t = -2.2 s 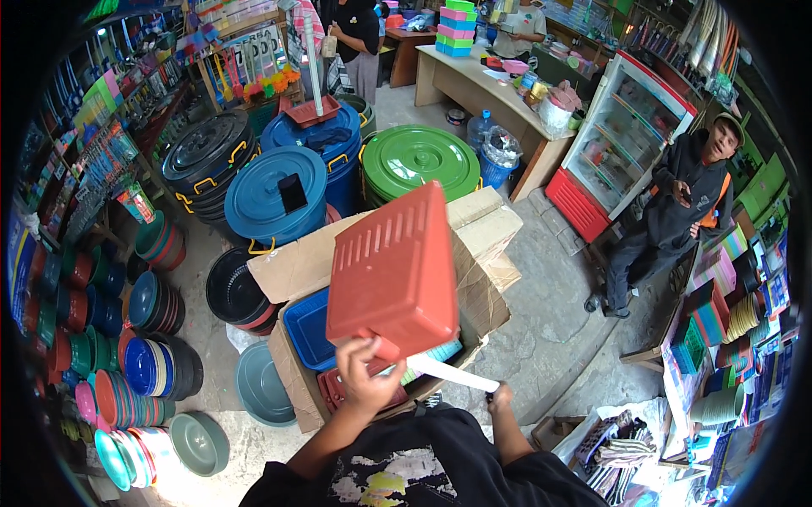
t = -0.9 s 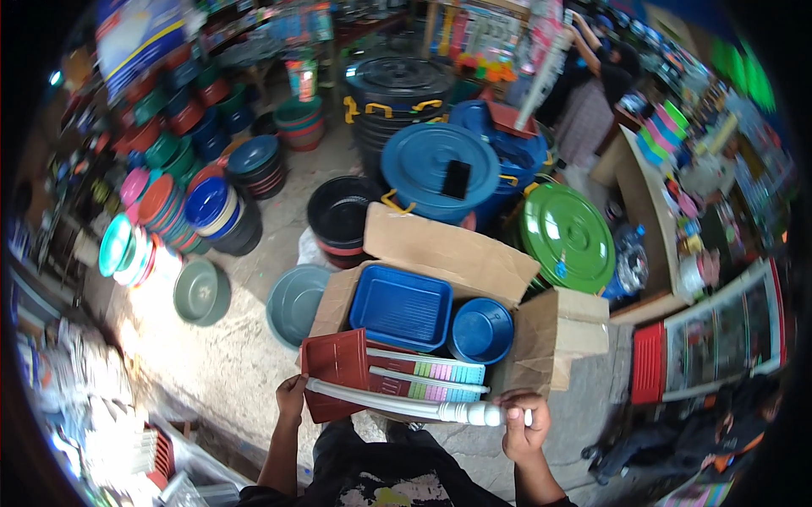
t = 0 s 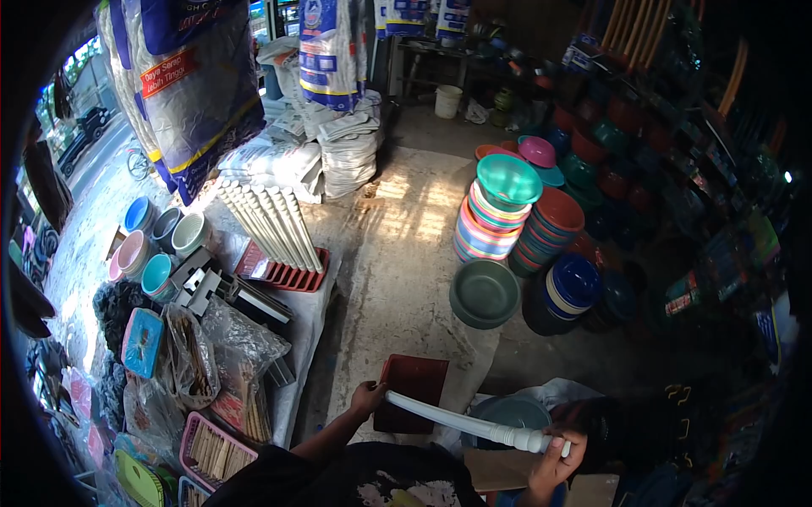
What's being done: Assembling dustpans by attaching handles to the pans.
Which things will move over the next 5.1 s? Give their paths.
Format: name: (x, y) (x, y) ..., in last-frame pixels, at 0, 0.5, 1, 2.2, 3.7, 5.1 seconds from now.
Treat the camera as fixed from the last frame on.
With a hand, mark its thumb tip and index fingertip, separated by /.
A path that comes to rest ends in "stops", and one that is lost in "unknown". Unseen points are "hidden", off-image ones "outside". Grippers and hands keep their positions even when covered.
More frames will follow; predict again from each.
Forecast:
red dustpan with white handle: (414, 397) (395, 291) (388, 215) (281, 181) (242, 219) (259, 224)
left hand: (384, 385)/(376, 386) (370, 293)/(360, 296) (365, 225)/(357, 232) (288, 204)/(285, 220) (287, 209)/(287, 220) (378, 212)/(400, 228)
right hand: (556, 439)/(557, 435) (492, 228)/(491, 226) (458, 126)/(459, 123) (260, 80)/(252, 88) (198, 215)/(193, 223) (337, 226)/(328, 228)

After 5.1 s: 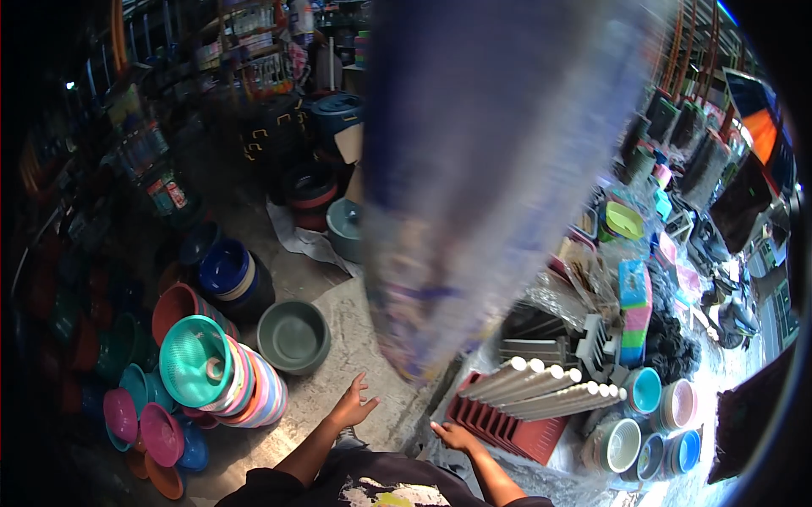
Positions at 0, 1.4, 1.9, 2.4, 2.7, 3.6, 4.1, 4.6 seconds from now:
white dustpan handle: hidden (423, 182) (423, 182) (423, 182) (423, 182) (426, 189) (430, 178) (437, 147)
left hand: (378, 401)/(359, 373) (330, 276)/(324, 278) (365, 251)/(359, 256) (395, 190)/(394, 193) (395, 206)/(392, 210) (408, 213)/(398, 214) (412, 209)/(404, 217) (406, 195)/(394, 200)
right hand: (432, 424)/(440, 436) (448, 303)/(441, 315) (462, 281)/(462, 289) (461, 193)/(463, 199) (440, 181)/(443, 185) (429, 194)/(423, 196) (433, 186)/(424, 188) (433, 154)/(433, 159)

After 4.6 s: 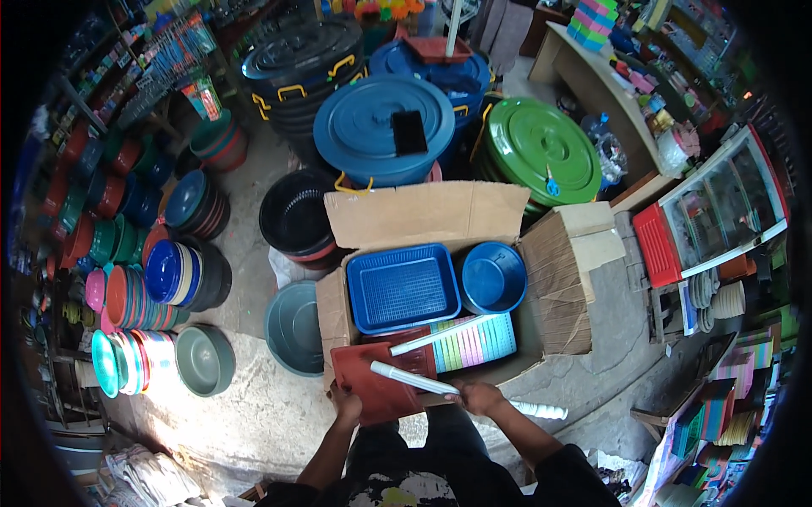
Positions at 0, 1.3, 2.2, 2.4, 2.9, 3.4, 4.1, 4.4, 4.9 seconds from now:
red dustpan pan: (376, 383) (322, 315) (276, 300) (277, 303) (287, 300) (279, 307) (254, 288) (259, 319) (317, 362)
white dustpan handle: (467, 395) (459, 390) (410, 375) (411, 373) (406, 409) (391, 433) (377, 416) (388, 410) (432, 419)
left hand: (353, 393)/(339, 379) (328, 345)/(305, 317) (273, 321)/(248, 303) (275, 326)/(249, 312) (299, 355)/(278, 341) (296, 346)/(295, 341) (274, 348)/(267, 341) (283, 369)/(254, 358) (359, 428)/(334, 407)
right hand: (446, 397)/(454, 386) (435, 394)/(463, 381) (530, 408)/(553, 378) (552, 387)/(554, 383) (542, 440)/(537, 433) outside/(497, 490) (525, 453)/(517, 447) (521, 421)/(507, 419) (501, 419)/(489, 419)

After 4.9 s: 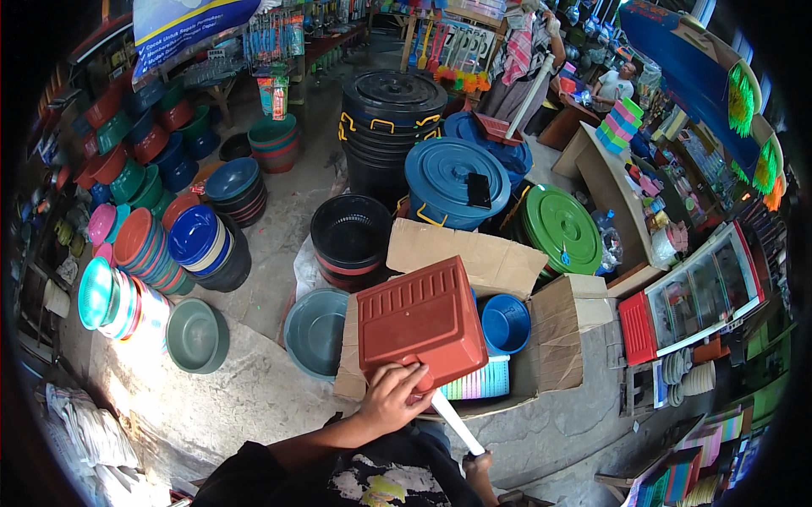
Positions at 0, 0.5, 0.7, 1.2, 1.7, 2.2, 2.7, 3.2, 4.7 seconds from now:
red dustpan pan: (419, 327) (386, 314) (346, 323) (335, 428) outside outside (223, 501) (144, 461) hidden
white dustpan handle: (454, 422) (439, 409) (423, 399) (424, 394) (370, 441) (270, 462) (216, 431) (127, 384) hidden
left hand: (430, 394)/(423, 367) (390, 367)/(378, 341) (351, 362)/(337, 344) (329, 431)/(320, 433) outside outside (222, 503)/outside (148, 462)/(148, 465) outside
right hand: (492, 449)/(481, 448) (498, 443)/(488, 445) (513, 422)/(504, 424) (502, 335)/(500, 343) (399, 350)/(405, 356) (256, 373)/(265, 379) (209, 346)/(215, 348) (116, 307)/(121, 311) unknown

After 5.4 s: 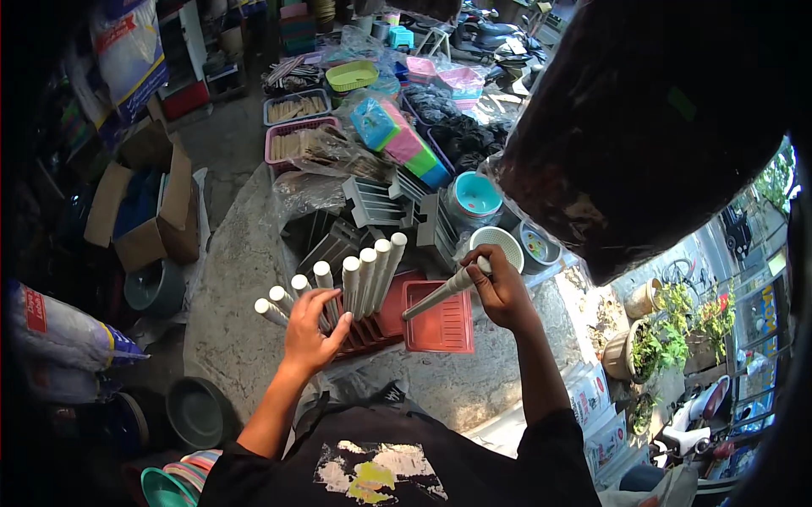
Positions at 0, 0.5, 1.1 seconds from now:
red dustpan pan: (438, 317) (412, 298) (404, 296)
white dustpan handle: (447, 290) (408, 270) (394, 267)
left hand: (347, 319)/(337, 295) (292, 321)/(263, 291) (297, 322)/(266, 290)
right hand: (472, 269)/(475, 260) (423, 241)/(425, 236) (405, 244)/(402, 234)

